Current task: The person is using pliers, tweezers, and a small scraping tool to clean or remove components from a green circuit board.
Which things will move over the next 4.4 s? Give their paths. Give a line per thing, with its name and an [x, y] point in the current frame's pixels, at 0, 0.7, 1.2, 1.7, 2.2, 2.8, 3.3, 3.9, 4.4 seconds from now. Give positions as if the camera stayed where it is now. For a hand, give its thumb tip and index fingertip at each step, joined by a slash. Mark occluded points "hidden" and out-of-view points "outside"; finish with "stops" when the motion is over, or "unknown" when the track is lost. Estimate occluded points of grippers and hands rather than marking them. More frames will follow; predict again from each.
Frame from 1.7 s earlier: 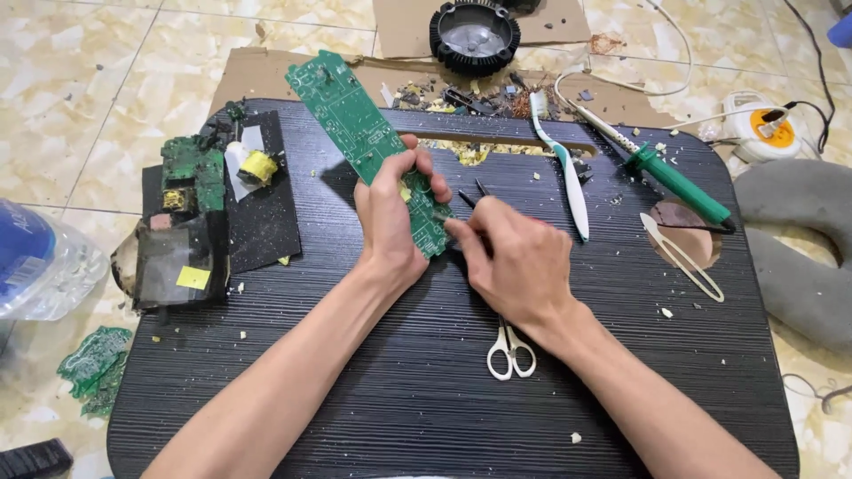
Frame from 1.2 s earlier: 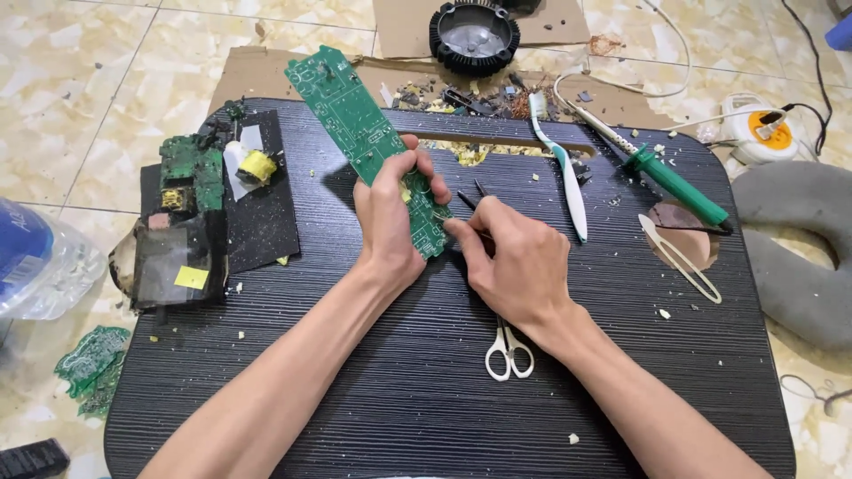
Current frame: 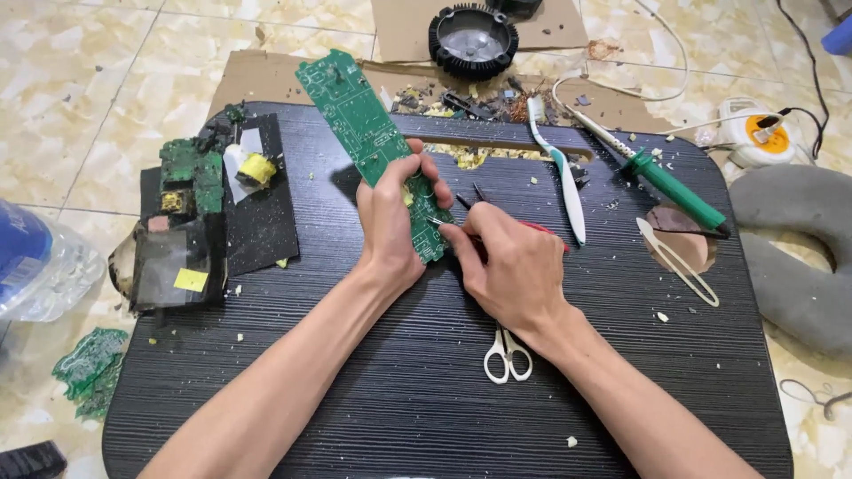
long green circuit board: [377, 149] [372, 150] [377, 152] [378, 154] [382, 151] [402, 147] [386, 137] stops
metal tweezers: [466, 233] [466, 233] [468, 235] [473, 233] [481, 234] [500, 218] [500, 222] stops
left hand: [410, 156]/[417, 144] [408, 154]/[412, 140] [412, 157]/[417, 144] [413, 156]/[416, 142] [407, 140]/[418, 135] [444, 180]/[431, 147] [431, 172]/[417, 148] [469, 212]/[424, 152] [465, 210]/[421, 155]
right hand: [449, 227]/[469, 240] [443, 228]/[464, 231] [448, 229]/[471, 242] [452, 223]/[476, 240] [456, 221]/[467, 240] [474, 209]/[474, 222] stops

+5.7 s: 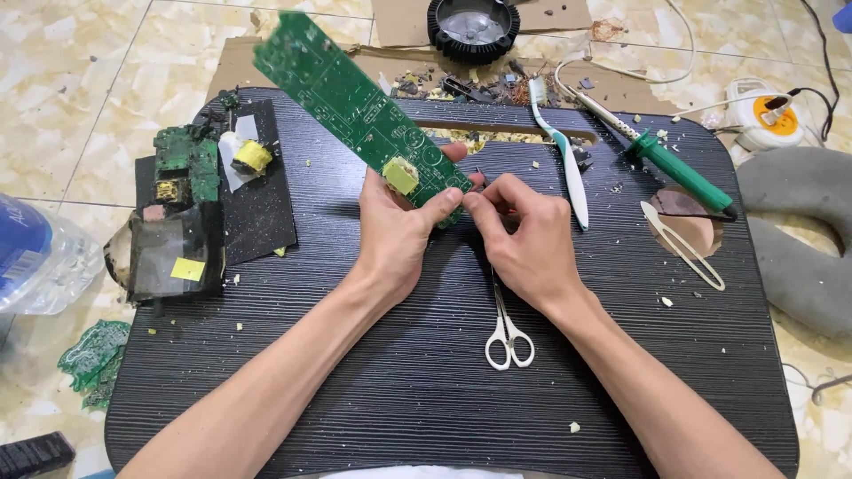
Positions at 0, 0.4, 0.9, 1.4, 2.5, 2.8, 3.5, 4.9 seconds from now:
left hand: [465, 195]/[426, 147] [464, 198]/[425, 146] [469, 197]/[429, 144] [470, 197]/[426, 144] [463, 197]/[427, 148] [464, 197]/[423, 143] [445, 197]/[414, 137] [447, 194]/[431, 146]
right hand: [468, 194]/[474, 212] [473, 194]/[479, 212] [469, 194]/[474, 211] [473, 193]/[476, 213] [468, 192]/[473, 215] [473, 194]/[479, 215] [469, 193]/[483, 207] [471, 193]/[491, 211]

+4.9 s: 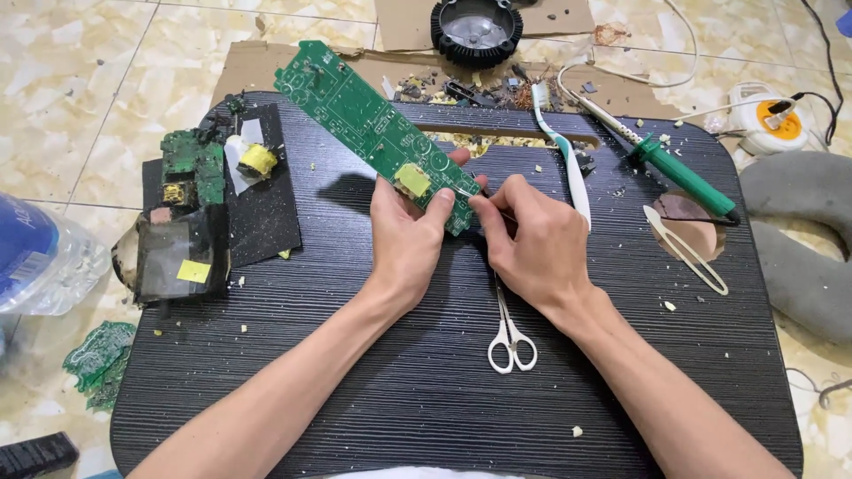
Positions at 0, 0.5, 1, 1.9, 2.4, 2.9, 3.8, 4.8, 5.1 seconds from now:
long green circuit board: [383, 138] [387, 136] [367, 150] [371, 163] [364, 162] [367, 162] [364, 162] [362, 161] [358, 161]
metal tweezers: [499, 210] [514, 202] [497, 201] [508, 208] [501, 201] [502, 201] [502, 202] [506, 206] [488, 202]
left hand: [449, 199]/[434, 151] [442, 190]/[421, 148] [434, 159]/[416, 135] [423, 162]/[409, 126] [429, 167]/[412, 131] [433, 167]/[415, 132] [432, 168]/[415, 131] [430, 166]/[413, 129] [438, 166]/[423, 128]
right hand: [474, 197]/[493, 215] [491, 185]/[501, 198] [487, 190]/[482, 183] [493, 198]/[489, 192] [487, 193]/[486, 191] stops

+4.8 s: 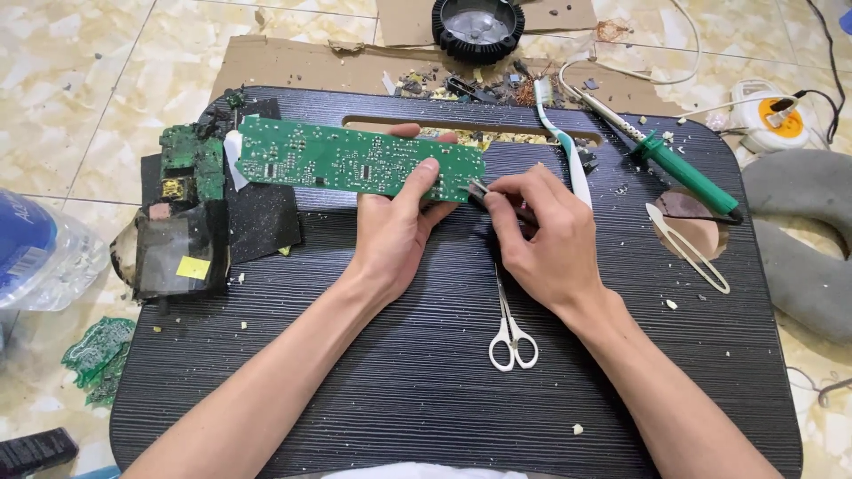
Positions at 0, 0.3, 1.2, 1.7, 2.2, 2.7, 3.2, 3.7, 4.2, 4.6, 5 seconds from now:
long green circuit board: [362, 160] [358, 159] [363, 158] [364, 159] [371, 171] [396, 115] [372, 127] [377, 126] [365, 129] [349, 133] [354, 126]
metal tweezers: [507, 205] [490, 202] [478, 197] [477, 200] [511, 198] [525, 190] [509, 174] [493, 185] [473, 199] [448, 214] [449, 218]
left hand: [431, 165]/[414, 128] [439, 164]/[424, 126] [445, 175]/[430, 135] [443, 178]/[429, 137] [442, 186]/[424, 150] [447, 164]/[424, 150] [406, 143]/[385, 137] [371, 128]/[380, 127] [350, 128]/[364, 131] [351, 132]/[325, 140] [356, 136]/[374, 128]
right hand: [490, 193]/[487, 192] [484, 193]/[488, 195] [486, 192]/[499, 197] [485, 192]/[493, 202] [473, 198]/[498, 178] [494, 184]/[492, 186] [517, 182]/[509, 168] [495, 188]/[485, 173] [465, 195]/[459, 181] [436, 217]/[436, 205] [438, 213]/[447, 224]

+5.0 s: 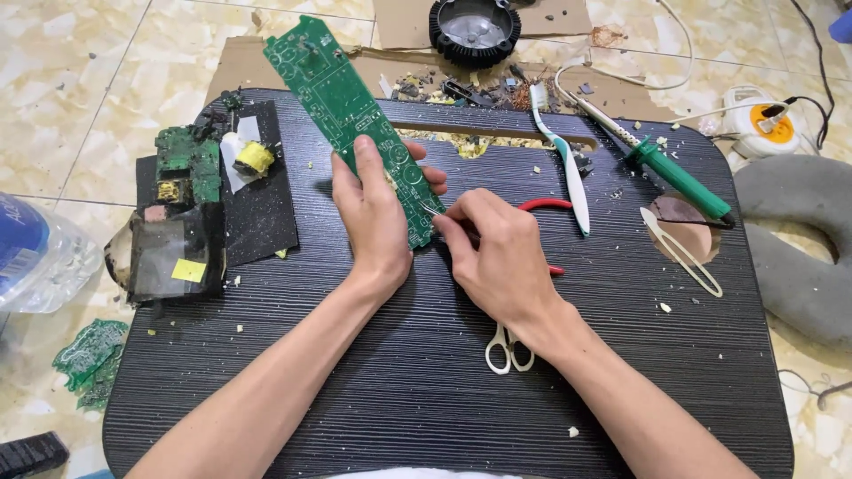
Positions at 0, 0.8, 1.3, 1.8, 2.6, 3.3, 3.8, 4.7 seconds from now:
long green circuit board: [355, 129] [363, 133] [354, 144] [359, 145] [354, 148] [346, 146] [357, 135] [357, 134]
metal tweezers: [454, 222] [459, 227] [429, 223] [477, 181] [480, 189] stops
red-handled pliers: [515, 218] [515, 218] [515, 218] [515, 218] [505, 230] [477, 222] [481, 230] [481, 228]
left hand: [358, 139]/[375, 131] [336, 129]/[387, 118] [342, 127]/[392, 136] [367, 121]/[399, 125] [358, 130]/[386, 134] [349, 128]/[376, 132] [368, 123]/[396, 131] [374, 126]/[403, 132]
right hand: [438, 216]/[447, 227] [443, 220]/[445, 221] [440, 227]/[442, 235] [486, 185]/[477, 180] [494, 231]/[497, 214] [462, 219]/[470, 198] [454, 224]/[476, 217] [452, 226]/[477, 222]

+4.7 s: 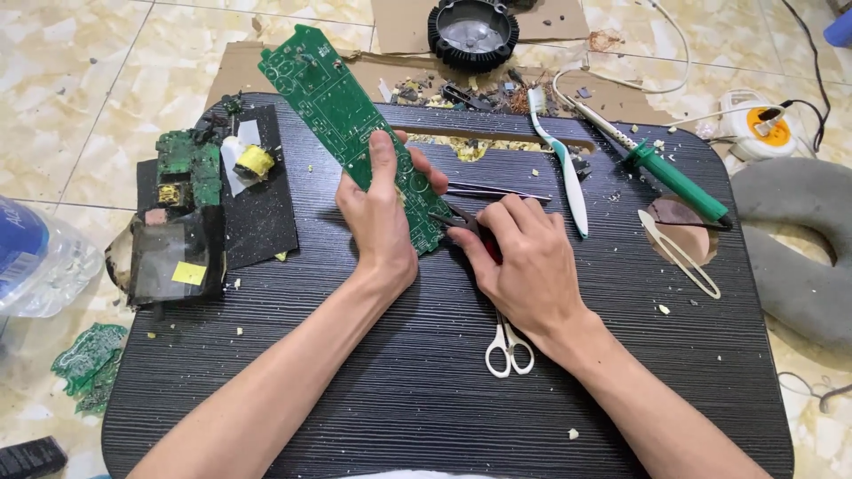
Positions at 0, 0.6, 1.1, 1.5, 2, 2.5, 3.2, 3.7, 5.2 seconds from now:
long green circuit board: [357, 137] [360, 141] [377, 151] [394, 153] [403, 154] [404, 153] [381, 139] [371, 143] [409, 152]
metal tweezers: [497, 192] [497, 192] [497, 192] [497, 192] [497, 192] [497, 192] [497, 192] [497, 192] [495, 212]
red-handled pliers: [481, 232] [484, 236] [493, 228] [492, 236] [479, 240] [468, 241] [476, 235] [499, 229] [490, 257]
left hand: [374, 130]/[402, 135] [372, 125]/[401, 133] [356, 126]/[398, 135] [358, 121]/[417, 133] [370, 127]/[426, 151] [372, 126]/[430, 154] [339, 118]/[416, 139] [338, 127]/[411, 140] [394, 117]/[438, 123]
right hand: [452, 229]/[477, 225] [470, 234]/[478, 216] [475, 226]/[479, 206] [472, 231]/[471, 211] [461, 235]/[460, 218] [457, 241]/[466, 231] [456, 232]/[473, 224] [471, 224]/[488, 214] [483, 211]/[477, 203]

